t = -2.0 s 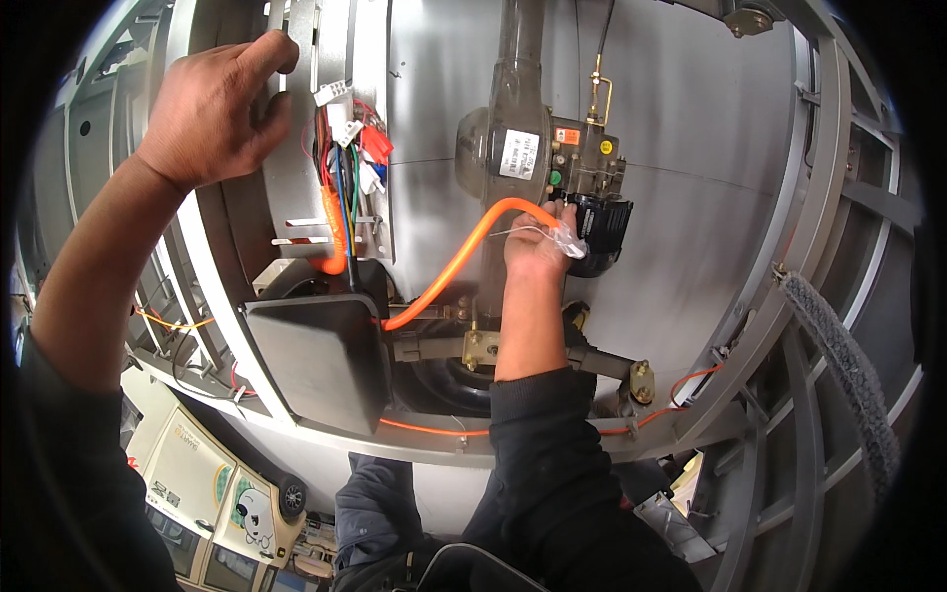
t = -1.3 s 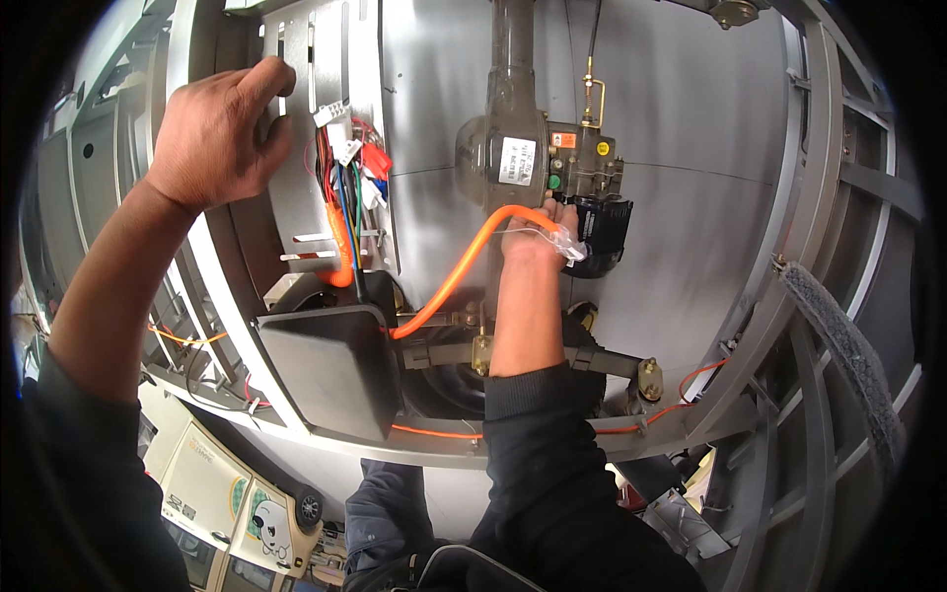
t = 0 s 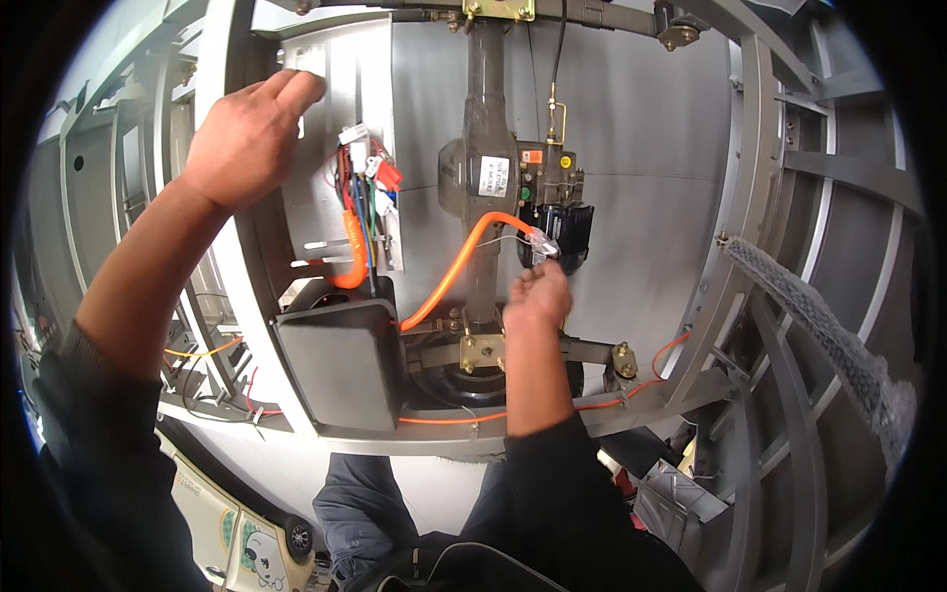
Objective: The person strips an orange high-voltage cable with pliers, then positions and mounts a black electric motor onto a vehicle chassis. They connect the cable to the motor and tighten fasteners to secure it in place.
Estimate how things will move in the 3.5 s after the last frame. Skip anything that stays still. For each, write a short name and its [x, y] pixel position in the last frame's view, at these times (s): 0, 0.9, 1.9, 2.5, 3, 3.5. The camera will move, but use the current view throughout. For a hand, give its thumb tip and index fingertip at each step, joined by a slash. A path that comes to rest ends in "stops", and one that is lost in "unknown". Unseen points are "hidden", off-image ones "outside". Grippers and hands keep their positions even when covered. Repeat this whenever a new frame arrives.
left hand: [282, 119]/[308, 96] [508, 135]/[475, 111] [515, 143]/[453, 106] stops
right hand: [544, 257]/[542, 257] [630, 236]/[625, 227] [557, 174]/[548, 173] [555, 182]/[547, 179] stops

